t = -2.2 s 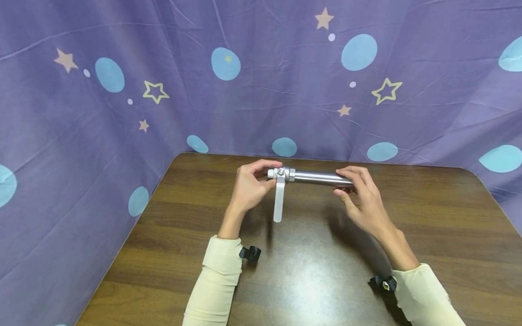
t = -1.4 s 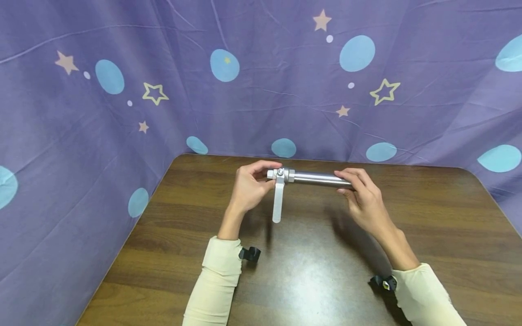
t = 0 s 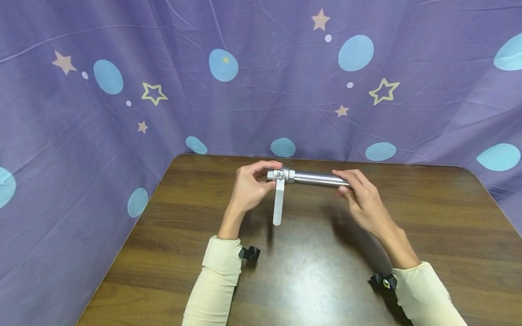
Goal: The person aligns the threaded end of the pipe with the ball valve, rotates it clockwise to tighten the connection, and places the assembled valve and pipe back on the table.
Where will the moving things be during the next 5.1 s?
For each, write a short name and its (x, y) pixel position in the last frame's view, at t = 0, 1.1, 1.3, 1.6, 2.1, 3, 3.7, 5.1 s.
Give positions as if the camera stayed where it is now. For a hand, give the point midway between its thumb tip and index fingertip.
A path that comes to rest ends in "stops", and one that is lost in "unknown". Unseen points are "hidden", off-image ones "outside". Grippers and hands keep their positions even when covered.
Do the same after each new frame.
metal ball valve with white lever: (280, 179) (279, 178) (279, 178) (279, 178) (280, 178) (280, 179) (279, 180) (278, 196)
steel threaded pipe: (325, 180) (323, 180) (323, 179) (324, 179) (325, 181) (325, 181) (324, 181) (318, 198)
left hand: (273, 177) (273, 175) (273, 174) (273, 174) (273, 176) (274, 176) (274, 177) (273, 192)
right hand: (331, 180) (331, 181) (330, 181) (330, 181) (331, 180) (332, 181) (330, 182) (324, 200)

